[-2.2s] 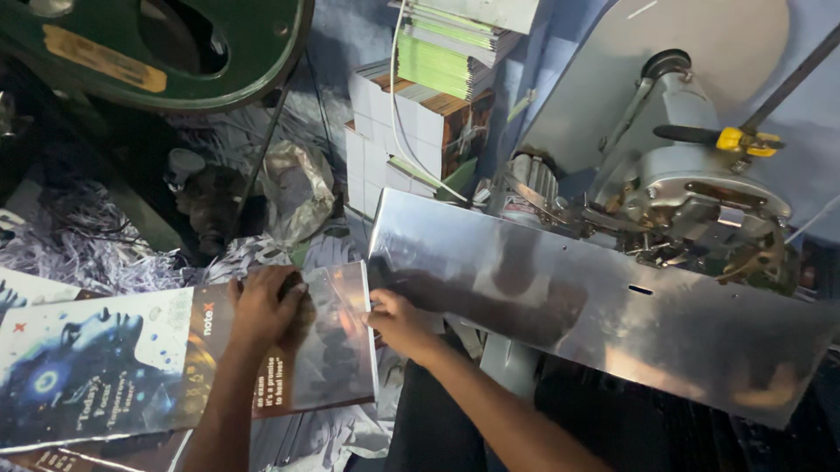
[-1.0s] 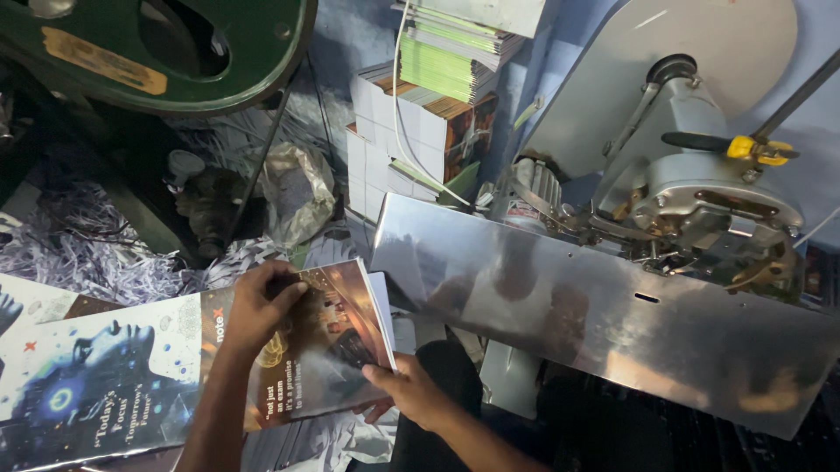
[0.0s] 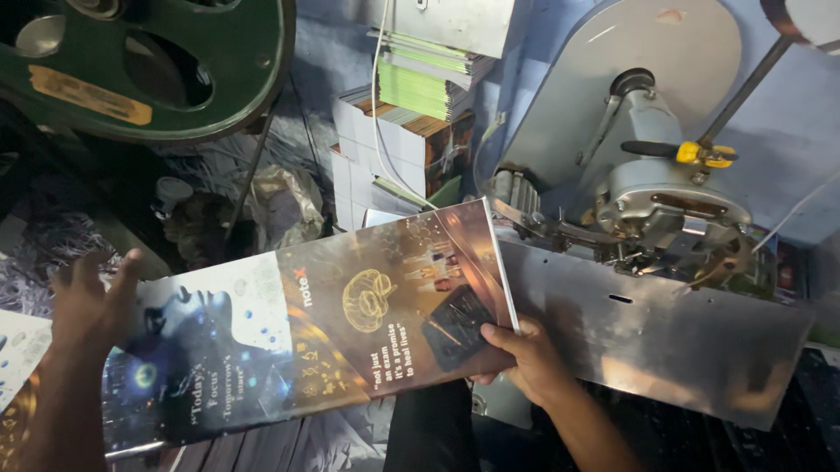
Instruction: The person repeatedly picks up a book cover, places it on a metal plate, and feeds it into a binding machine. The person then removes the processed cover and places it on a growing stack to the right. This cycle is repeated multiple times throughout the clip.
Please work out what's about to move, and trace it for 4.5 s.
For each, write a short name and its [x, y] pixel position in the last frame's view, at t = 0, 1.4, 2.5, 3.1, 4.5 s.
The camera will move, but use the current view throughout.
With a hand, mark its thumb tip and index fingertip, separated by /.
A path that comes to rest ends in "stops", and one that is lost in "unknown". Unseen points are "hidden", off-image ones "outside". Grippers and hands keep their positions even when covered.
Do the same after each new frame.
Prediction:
blue and brown glossy book cover with pages: [287, 336] [285, 287] [255, 258] [326, 244] [455, 291]
left hand: [140, 259]/[106, 253] [65, 271]/[70, 262] [39, 178]/[29, 168] [148, 143]/[145, 143] [330, 208]/[332, 200]
right hand: [489, 329]/[472, 331] [551, 288]/[499, 296] [490, 316]/[481, 317] [511, 275]/[498, 268] [632, 297]/[638, 309]

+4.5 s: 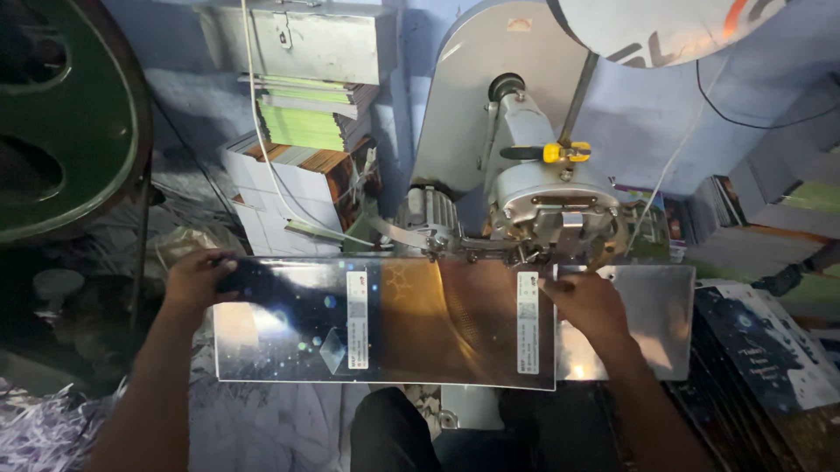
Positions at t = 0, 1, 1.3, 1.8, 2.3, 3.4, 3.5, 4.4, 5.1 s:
blue and brown glossy book cover with pages: [381, 319] [400, 325] [401, 324] [422, 324] [456, 322] [488, 323] [493, 324] [515, 325] [557, 324]
left hand: [234, 265]/[234, 255] [250, 270]/[251, 258] [251, 273]/[237, 257] [274, 271]/[263, 260] [307, 272]/[296, 260] [339, 274]/[328, 262] [345, 276]/[333, 261] [365, 276]/[354, 262] [401, 296]/[394, 274]
right hand: [542, 284]/[553, 292] [560, 298]/[565, 260] [561, 297]/[565, 259] [583, 296]/[589, 271] [615, 292]/[618, 254] [559, 287]/[565, 258] [566, 288]/[572, 258] [574, 284]/[593, 260] [563, 286]/[575, 257]

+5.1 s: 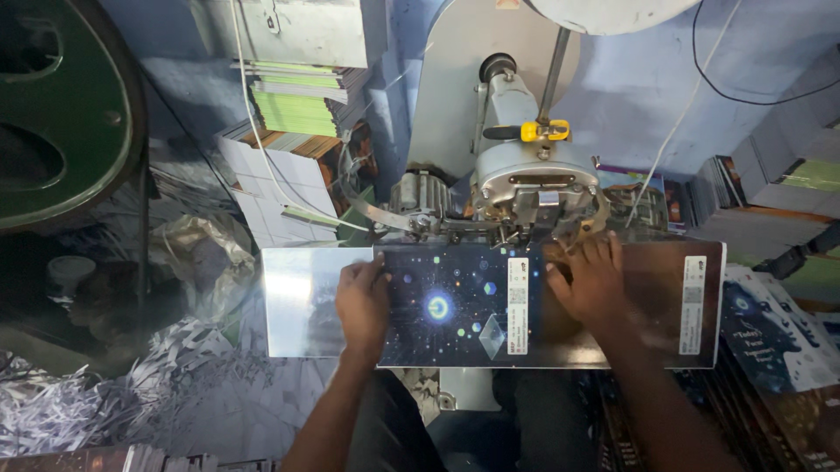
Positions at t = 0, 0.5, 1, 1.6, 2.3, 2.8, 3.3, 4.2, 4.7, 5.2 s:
blue and brown glossy book cover with pages: [542, 305] [549, 307] [580, 306] [604, 304] [628, 305] [658, 307] [677, 308] [693, 308] [713, 310] [796, 351]
left hand: [387, 277]/[380, 255] [391, 278]/[386, 258] [418, 283]/[418, 258] [436, 284]/[437, 257] [453, 283]/[460, 257] [474, 300]/[479, 265] [480, 303]/[489, 269] stops
right hand: [551, 269]/[564, 239] [553, 271]/[570, 245] [537, 273]/[551, 241] [556, 271]/[574, 246] [533, 273]/[541, 244] [554, 270]/[567, 244] [569, 270]/[579, 243] [618, 289]/[609, 238] [686, 290]/[680, 247] [804, 339]/[816, 335]

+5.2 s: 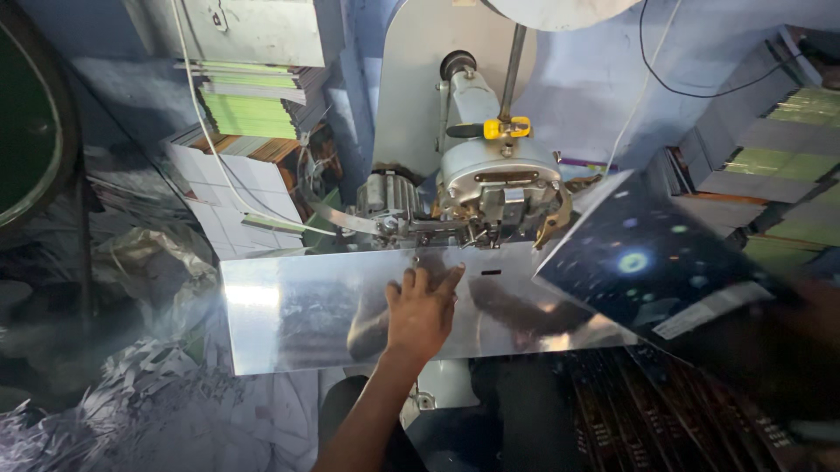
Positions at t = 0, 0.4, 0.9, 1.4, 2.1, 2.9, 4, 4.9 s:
blue and brown glossy book cover with pages: [735, 328] [830, 212] [797, 349] [736, 373] [736, 373] hidden hidden hidden
left hand: [452, 301]/[460, 267] [450, 303]/[458, 269] [448, 303]/[457, 267] [452, 302]/[458, 267] [377, 329]/[375, 299] [140, 452]/[96, 417] outside outside
right hand: [746, 314]/[756, 310] [776, 366]/[796, 360] [752, 367]/[775, 352] [677, 306]/[692, 278] [438, 314]/[427, 288] [346, 292]/[326, 252] [208, 446]/[197, 412] outside

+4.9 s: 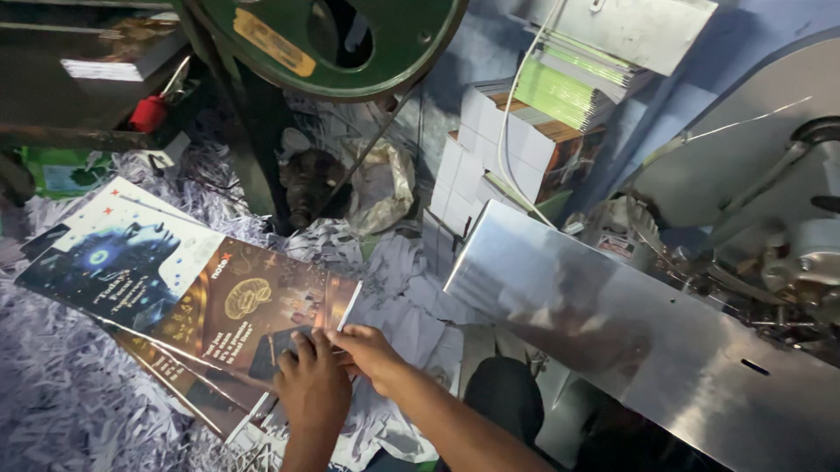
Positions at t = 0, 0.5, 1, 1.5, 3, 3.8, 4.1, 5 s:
blue and brown glossy book cover with pages: [190, 299] [221, 306] [287, 309] [283, 309] [389, 279] [401, 278] [415, 263] [408, 191]
left hand: [334, 362]/[315, 328] [327, 304]/[320, 274] [384, 272]/[377, 262] [374, 275]/[370, 264] [255, 217]/[230, 206] [220, 222]/[217, 202] [224, 194]/[218, 172] [191, 62]/[191, 35]
right hand: [334, 333]/[333, 342] [375, 334]/[374, 340] [444, 329]/[447, 335] [441, 332]/[438, 328] [581, 355]/[567, 364] [630, 316]/[589, 303] [664, 326]/[620, 327] [618, 316]/[599, 299]

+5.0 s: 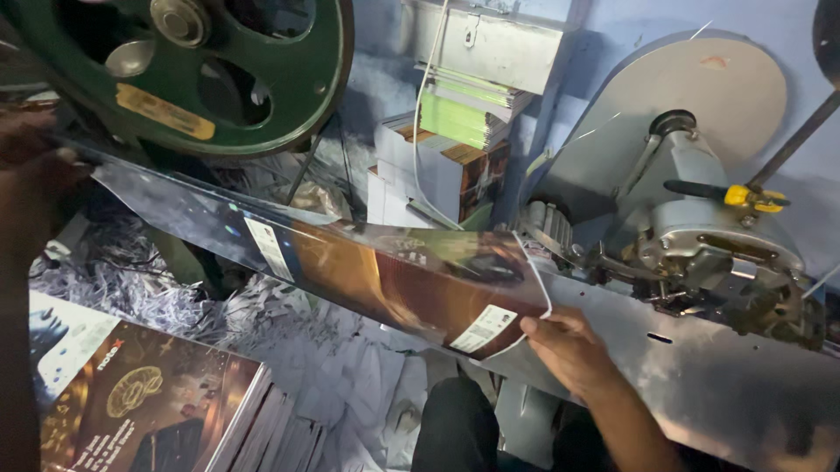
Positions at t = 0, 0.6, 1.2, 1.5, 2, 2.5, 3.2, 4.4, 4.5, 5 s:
blue and brown glossy book cover with pages: [299, 256] [372, 256] [426, 298] [446, 312] [477, 321] [495, 323] [503, 330] [566, 347] [570, 349] [608, 363]
left hand: [69, 158]/[65, 131] [228, 156]/[227, 137] [303, 218]/[300, 198] [328, 233]/[326, 212] [355, 237]/[355, 215] [368, 241]/[369, 221] [375, 245]/[375, 223] [430, 262]/[432, 239] [431, 263]/[433, 240] [461, 272]/[461, 250]
right hand: [531, 323]/[514, 311] [554, 294]/[537, 286] [591, 318]/[594, 330] [620, 330]/[626, 337] [654, 339]/[665, 350] [677, 352]/[700, 317] [687, 360]/[705, 322] [755, 372]/[781, 335] [745, 364]/[782, 335] [701, 352]/[721, 328]

